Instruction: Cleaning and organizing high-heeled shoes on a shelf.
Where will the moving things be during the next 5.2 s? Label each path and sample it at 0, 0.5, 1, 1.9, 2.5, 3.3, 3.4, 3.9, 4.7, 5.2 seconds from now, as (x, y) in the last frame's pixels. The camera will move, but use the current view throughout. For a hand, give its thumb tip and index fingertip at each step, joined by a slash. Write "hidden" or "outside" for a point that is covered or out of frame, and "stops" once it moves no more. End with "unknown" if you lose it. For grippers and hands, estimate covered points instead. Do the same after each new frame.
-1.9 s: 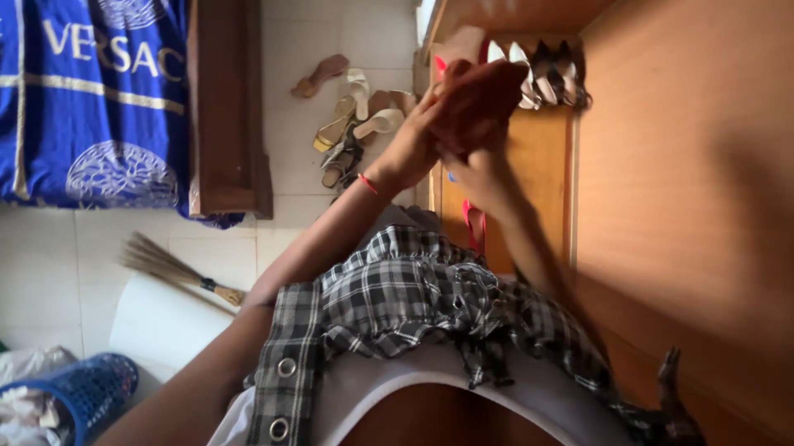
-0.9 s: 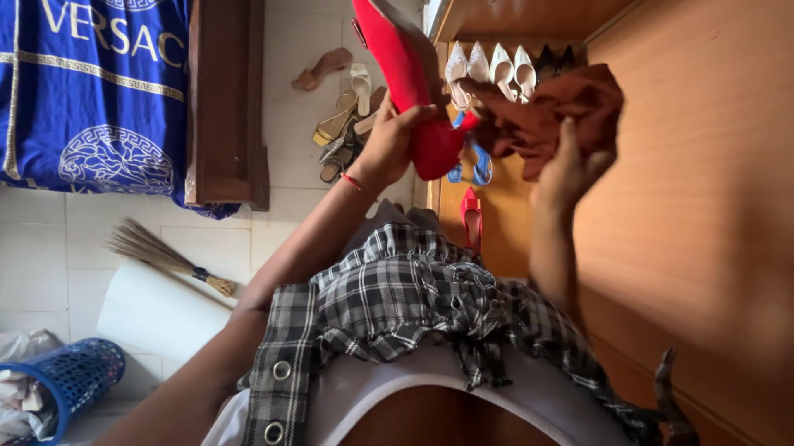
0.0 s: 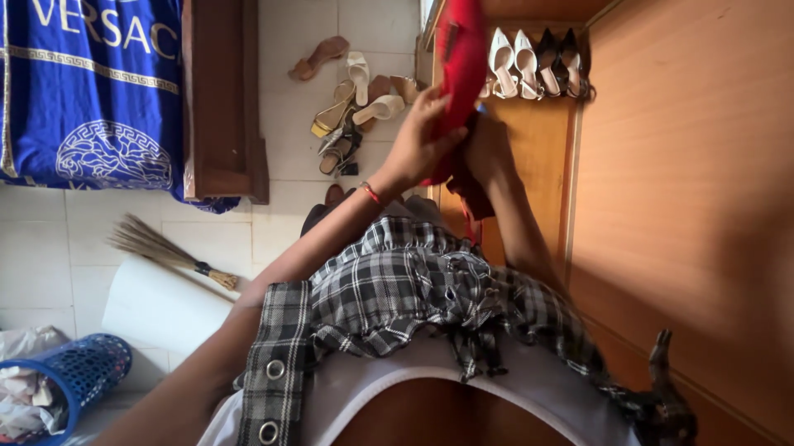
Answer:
red pointed shoe: (459, 74) (428, 97) (430, 102) (406, 80) (442, 76) (346, 63) (348, 43) (385, 121) (427, 142) (451, 119)
rust-brown cloth: (469, 180) (569, 92) (460, 96) (406, 125) (468, 89) (485, 115) (488, 113) (516, 34) (536, 102) (538, 169)
left hand: (461, 134)/(463, 96) (414, 109)/(421, 59) (410, 99)/(429, 70) (384, 78)/(406, 56) (432, 124)/(430, 87) (303, 52)/(335, 46) (314, 47)/(329, 51) (447, 150)/(467, 111) (463, 187)/(497, 149) (445, 160)/(463, 138)
right hand: (463, 116)/(457, 117) (577, 83)/(573, 80) (432, 143)/(438, 105) (412, 140)/(404, 114) (456, 109)/(447, 94) (491, 103)/(488, 73) (493, 101)/(489, 68) (522, 69)/(527, 54) (530, 116)/(534, 117) (589, 124)/(597, 127)

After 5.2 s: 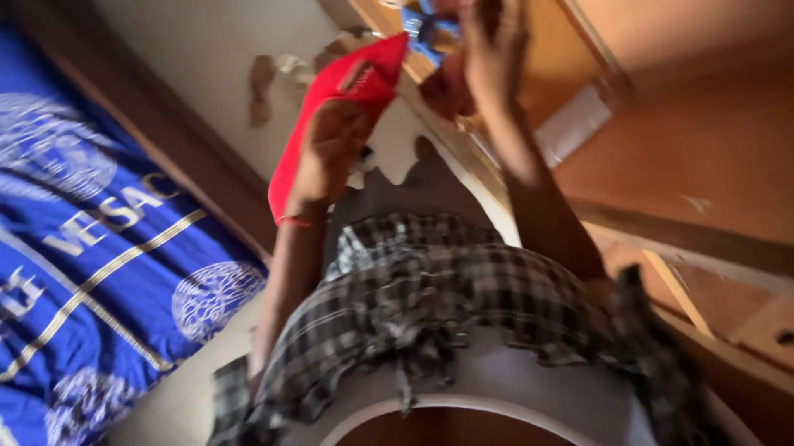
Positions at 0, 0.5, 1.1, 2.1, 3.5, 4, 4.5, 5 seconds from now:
red pointed shoe: (329, 111) (282, 139) (327, 127) (311, 71) (366, 106) (298, 146) (285, 119) (263, 48)
rust-brown cloth: (449, 84) (351, 130) (441, 72) (368, 31) (411, 9) (350, 83) (415, 74) (354, 90)
left hand: (353, 149)/(353, 118) (390, 160)/(397, 143) (380, 166)/(385, 112) (307, 89)/(305, 30) (389, 161)/(405, 129) (371, 136)/(366, 99) (366, 134)/(353, 111) (365, 175)/(365, 171)
right hand: (461, 3)/outside (316, 200)/(291, 197) (458, 43)/(451, 42) (349, 102)/(352, 48) (408, 24)/outside (370, 133)/(361, 109) (412, 64)/(407, 66) (368, 84)/(360, 79)

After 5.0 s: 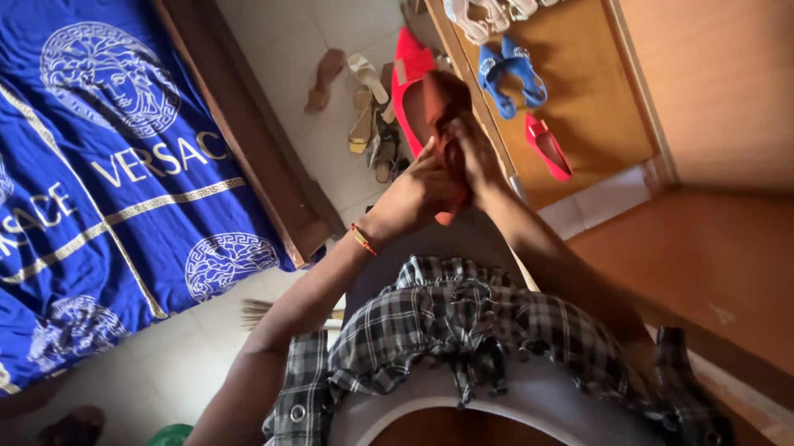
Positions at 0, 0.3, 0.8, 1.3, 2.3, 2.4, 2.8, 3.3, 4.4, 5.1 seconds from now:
red pointed shoe: (413, 93) (390, 76) (447, 135) (497, 170) (497, 157) (496, 158) (506, 189) stops
rust-brown cloth: (447, 124) (444, 153) (506, 217) (555, 246) (537, 211) (539, 213) (551, 176) (426, 146) (415, 147) (430, 134)
left hand: (447, 205)/(450, 202) (428, 159)/(431, 146) (459, 166)/(465, 148) (505, 201)/(506, 195) (509, 186)/(513, 186) (507, 187)/(512, 188) (495, 162)/(501, 156) (445, 153)/(447, 151) (421, 159)/(414, 148) (394, 149)/(395, 148)
right hand: (463, 122)/(453, 114) (455, 146)/(451, 136) (519, 189)/(513, 192) (559, 221)/(557, 215) (549, 196)/(549, 196) (552, 200)/(552, 200) (562, 161)/(559, 160) (442, 138)/(441, 138) (412, 144)/(415, 138) (431, 126)/(426, 129)

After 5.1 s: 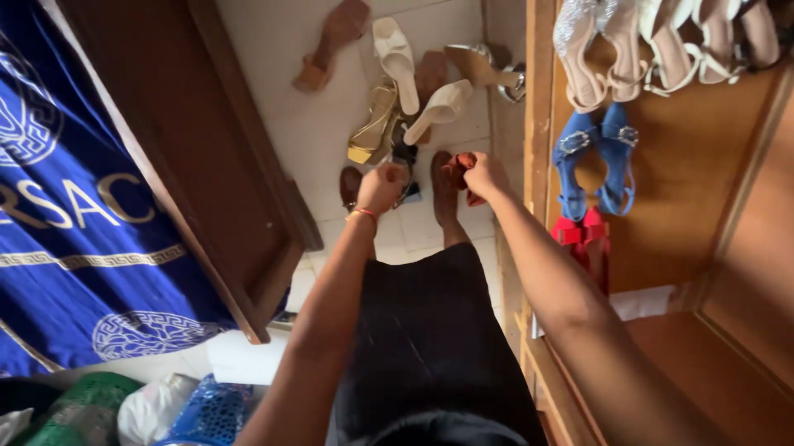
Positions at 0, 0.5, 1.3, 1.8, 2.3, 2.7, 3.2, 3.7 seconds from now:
rust-brown cloth: (463, 173) (384, 160) (419, 137) (396, 133) (414, 149) (395, 191) (398, 186) (407, 196)
silver pleated high heel: hidden hidden (344, 141) (359, 149) (366, 163) (356, 178) (353, 187) (316, 185)
left hand: (398, 174)/(399, 168) (329, 151)/(334, 143) (338, 162)/(342, 145) (351, 175)/(349, 152) (367, 183)/(367, 161) (363, 180)/(360, 174) (366, 214)/(361, 196) (346, 213)/(333, 199)
right hand: (469, 161)/(458, 160) (396, 164)/(396, 143) (425, 142)/(427, 130) (408, 140)/(410, 127) (424, 152)/(422, 135) (403, 195)/(404, 177) (408, 192)/(409, 177) (416, 204)/(417, 182)

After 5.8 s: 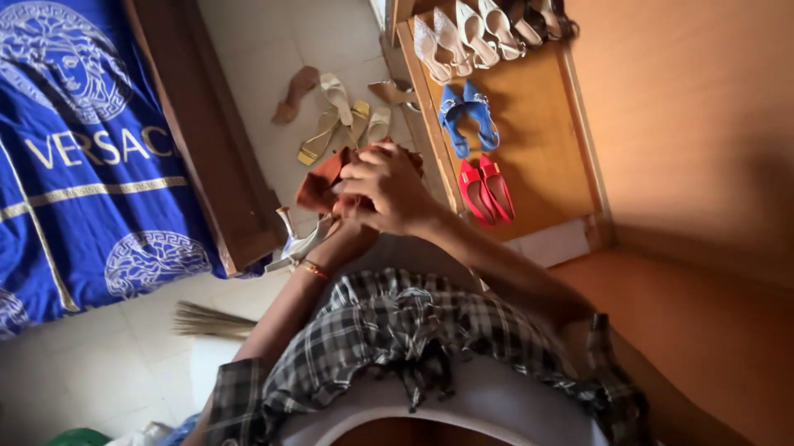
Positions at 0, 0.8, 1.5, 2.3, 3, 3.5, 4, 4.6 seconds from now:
rust-brown cloth: (347, 173) (365, 117) (429, 164) (405, 145) (378, 195) (435, 192) (468, 171) (491, 168)
silver pleated high heel: (308, 242) (345, 174) (331, 171) (307, 149) (330, 166) (409, 166) (458, 181) (473, 184)
left hand: (375, 222)/(378, 198) (381, 216)/(393, 177) (335, 236)/(361, 179) (321, 205)/(327, 171) (326, 210)/(350, 196) (377, 180)/(382, 178) (380, 188)/(385, 185) (396, 156)/(397, 153)
right hand: (343, 212)/(344, 189) (356, 168)/(350, 150) (436, 131)/(429, 127) (411, 107)/(411, 102) (359, 163)/(368, 154) (439, 149)/(446, 147) (459, 154)/(471, 154) (475, 153)/(497, 145)

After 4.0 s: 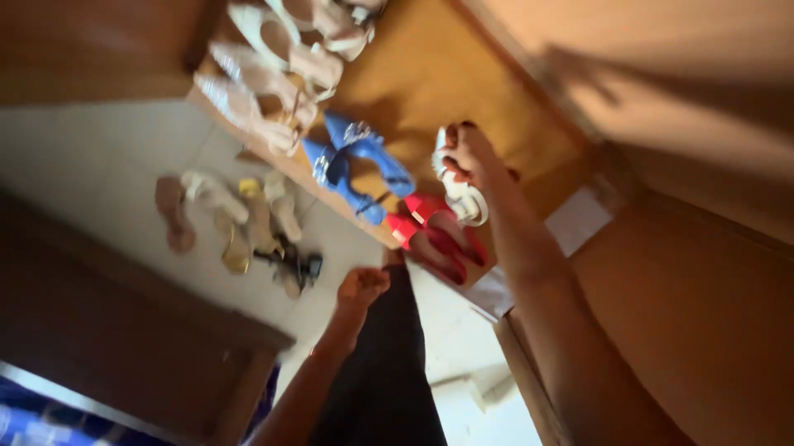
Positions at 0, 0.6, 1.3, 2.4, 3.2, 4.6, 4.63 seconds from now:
rust-brown cloth: (462, 151) (481, 120) (431, 54) stops
silver pleated high heel: (458, 183) (479, 175) (444, 123) (444, 123) (444, 123) hidden hidden
sparkly pointed high heel: (244, 111) (244, 111) (244, 111) (244, 111) (244, 111) (248, 70) (249, 68)
sparkly pointed high heel: (263, 82) (263, 82) (263, 82) (234, 45) (316, 53) (446, 69) (446, 69)
white pointed slingback heel: (288, 47) (288, 47) (268, 23) (394, 93) (416, 106) stops
white pointed slingback heel: (333, 22) (333, 22) (333, 22) (333, 22) (333, 22) (351, 13) (353, 13)
left hand: (373, 288)/(375, 274) (366, 237)/(365, 229) (275, 141)/(277, 130) (287, 79)/(270, 62) (352, 103)/(333, 71) (311, 114)/(287, 96) (312, 114)/(286, 95)
right hand: (441, 153)/(457, 142) (461, 137)/(484, 103) (355, 67)/(370, 69) (428, 127)/(445, 118) (340, 87)/(344, 77) (375, 39)/(378, 37) (378, 41)/(381, 38)

